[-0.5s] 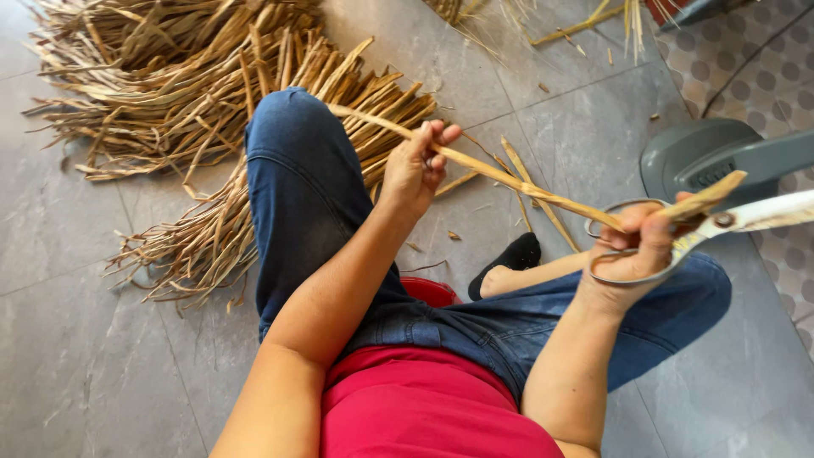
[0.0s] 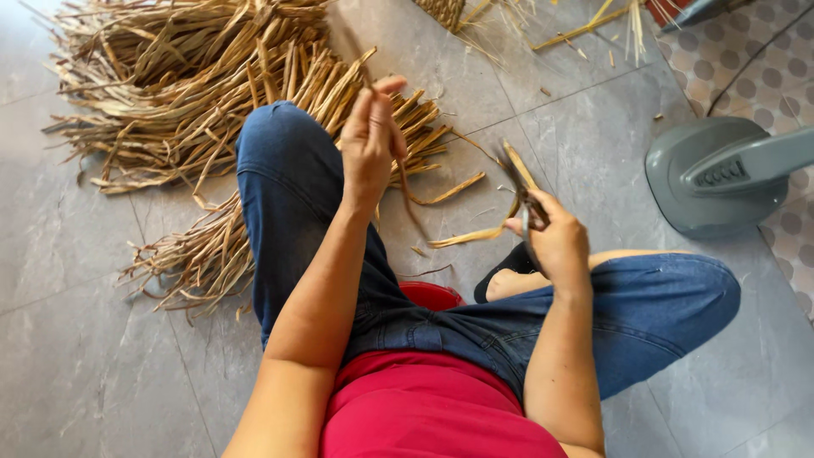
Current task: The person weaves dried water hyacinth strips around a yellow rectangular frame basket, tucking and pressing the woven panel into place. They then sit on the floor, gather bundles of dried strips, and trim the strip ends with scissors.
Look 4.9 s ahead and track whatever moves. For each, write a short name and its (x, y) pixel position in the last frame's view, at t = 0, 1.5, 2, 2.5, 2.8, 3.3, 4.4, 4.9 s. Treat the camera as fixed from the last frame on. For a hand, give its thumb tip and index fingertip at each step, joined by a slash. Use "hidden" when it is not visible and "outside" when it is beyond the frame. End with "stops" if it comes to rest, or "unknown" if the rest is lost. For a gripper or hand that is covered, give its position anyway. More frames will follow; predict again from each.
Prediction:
metal scissors: (525, 204) (501, 191) (744, 156) (739, 310) (754, 303) (614, 217) (514, 209) (500, 197)
long dried water hyacinth strip: (426, 237) (468, 161) (606, 132) (604, 234) (566, 169) stops
curved dried water hyacinth strip: (435, 200) (435, 200) (435, 200) (435, 200) (428, 216) (430, 209) (497, 168) (482, 165)
left hand: (380, 94)/(399, 81) (475, 174)/(489, 167) (445, 105)/(455, 97) (411, 156)/(414, 154) (427, 249)/(432, 238) (433, 252)/(432, 225) (501, 190)/(500, 177) (477, 168)/(480, 167)
right hand: (512, 222)/(535, 192) (460, 217)/(481, 190) (674, 153)/(703, 145) (758, 302)/(769, 310) (765, 282)/(782, 289) (585, 217)/(600, 212) (479, 210)/(516, 186) (458, 235)/(507, 189)

